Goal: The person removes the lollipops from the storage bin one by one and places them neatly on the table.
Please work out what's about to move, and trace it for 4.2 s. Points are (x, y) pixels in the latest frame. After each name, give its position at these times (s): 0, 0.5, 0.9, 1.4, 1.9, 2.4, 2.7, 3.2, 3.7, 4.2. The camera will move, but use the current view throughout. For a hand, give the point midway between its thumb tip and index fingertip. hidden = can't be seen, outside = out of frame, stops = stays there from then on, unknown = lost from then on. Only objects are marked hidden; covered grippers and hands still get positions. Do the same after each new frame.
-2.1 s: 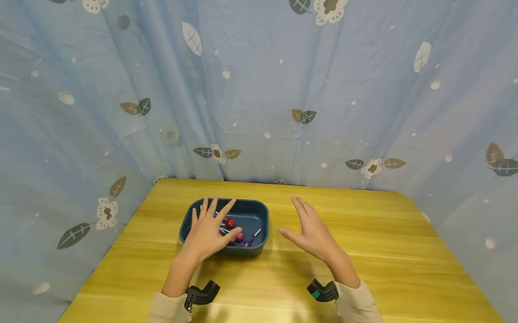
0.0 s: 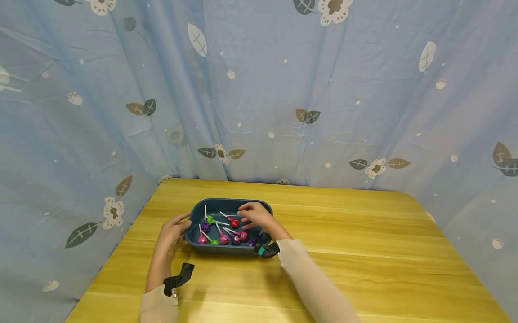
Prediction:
red lollipop: (235, 223) (235, 223) (233, 223) (235, 220) (241, 217) (254, 213) (266, 215) (282, 212) (291, 216) (291, 221)
right hand: (236, 212) (233, 216) (231, 220) (233, 215) (241, 212) (255, 207) (267, 209) (284, 208) (292, 212) (292, 217)

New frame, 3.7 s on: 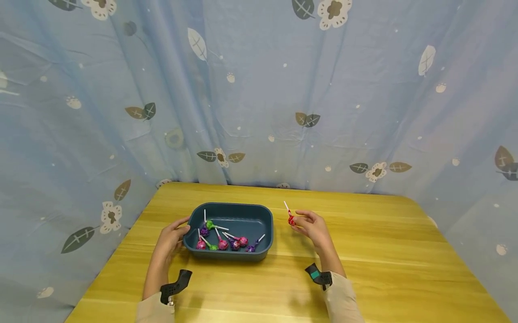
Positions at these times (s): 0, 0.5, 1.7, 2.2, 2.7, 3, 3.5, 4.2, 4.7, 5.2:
red lollipop: (291, 220) (291, 226) (291, 232) stops
right hand: (292, 216) (293, 221) (290, 226) (291, 227) (292, 225) (293, 223) (275, 217) (240, 222) (234, 229) (234, 235)

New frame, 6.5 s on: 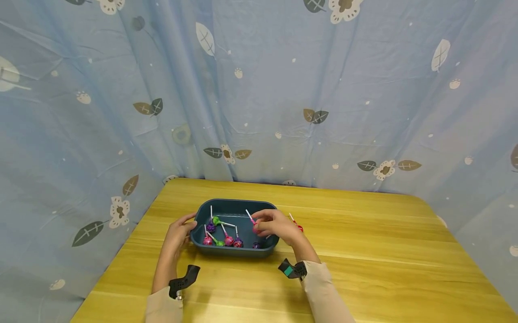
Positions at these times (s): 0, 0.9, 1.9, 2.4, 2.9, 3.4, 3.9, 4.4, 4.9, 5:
pink lollipop: (256, 226) (278, 221) (308, 224) (308, 227) stops
right hand: (251, 223) (275, 216) (305, 218) (304, 223) (305, 224) (304, 224) (307, 221) (307, 215) (290, 210) (286, 210)

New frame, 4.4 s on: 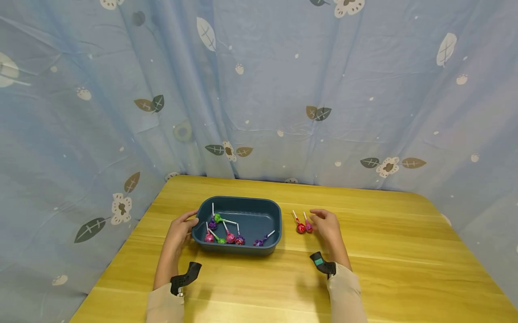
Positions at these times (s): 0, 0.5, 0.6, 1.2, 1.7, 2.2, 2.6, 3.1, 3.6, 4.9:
purple lollipop: (240, 240) (240, 240) (240, 240) (240, 240) (240, 240) (240, 240) (239, 240) (238, 238) (241, 233) (262, 222)
right hand: (309, 213) (292, 208) (288, 208) (267, 211) (244, 220) (235, 226) (232, 231) (232, 232) (235, 227) (258, 215)

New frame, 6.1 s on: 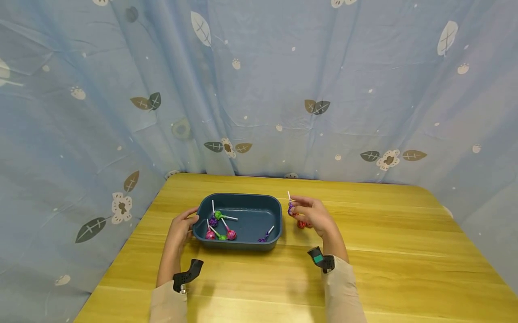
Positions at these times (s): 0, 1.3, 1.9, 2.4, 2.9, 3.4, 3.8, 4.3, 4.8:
purple lollipop: (291, 209) (318, 215) (320, 220) stops
right hand: (289, 203) (316, 210) (318, 217) (316, 217) (315, 217) (317, 214) (315, 207) (290, 202) (275, 199)

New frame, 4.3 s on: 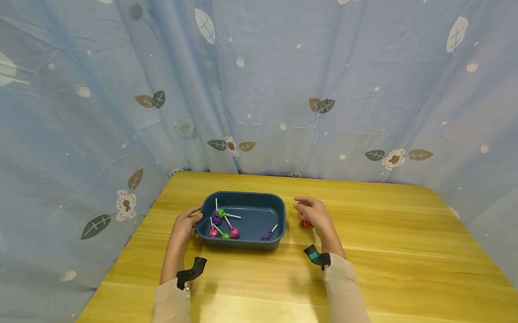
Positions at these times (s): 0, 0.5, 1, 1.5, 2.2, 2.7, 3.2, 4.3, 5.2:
pink lollipop: (235, 232) (235, 232) (235, 232) (235, 232) (235, 232) (234, 232) (234, 231) (250, 217) (267, 213)
right hand: (294, 201) (279, 198) (260, 201) (243, 211) (232, 219) (231, 225) (230, 223) (246, 211) (264, 206)

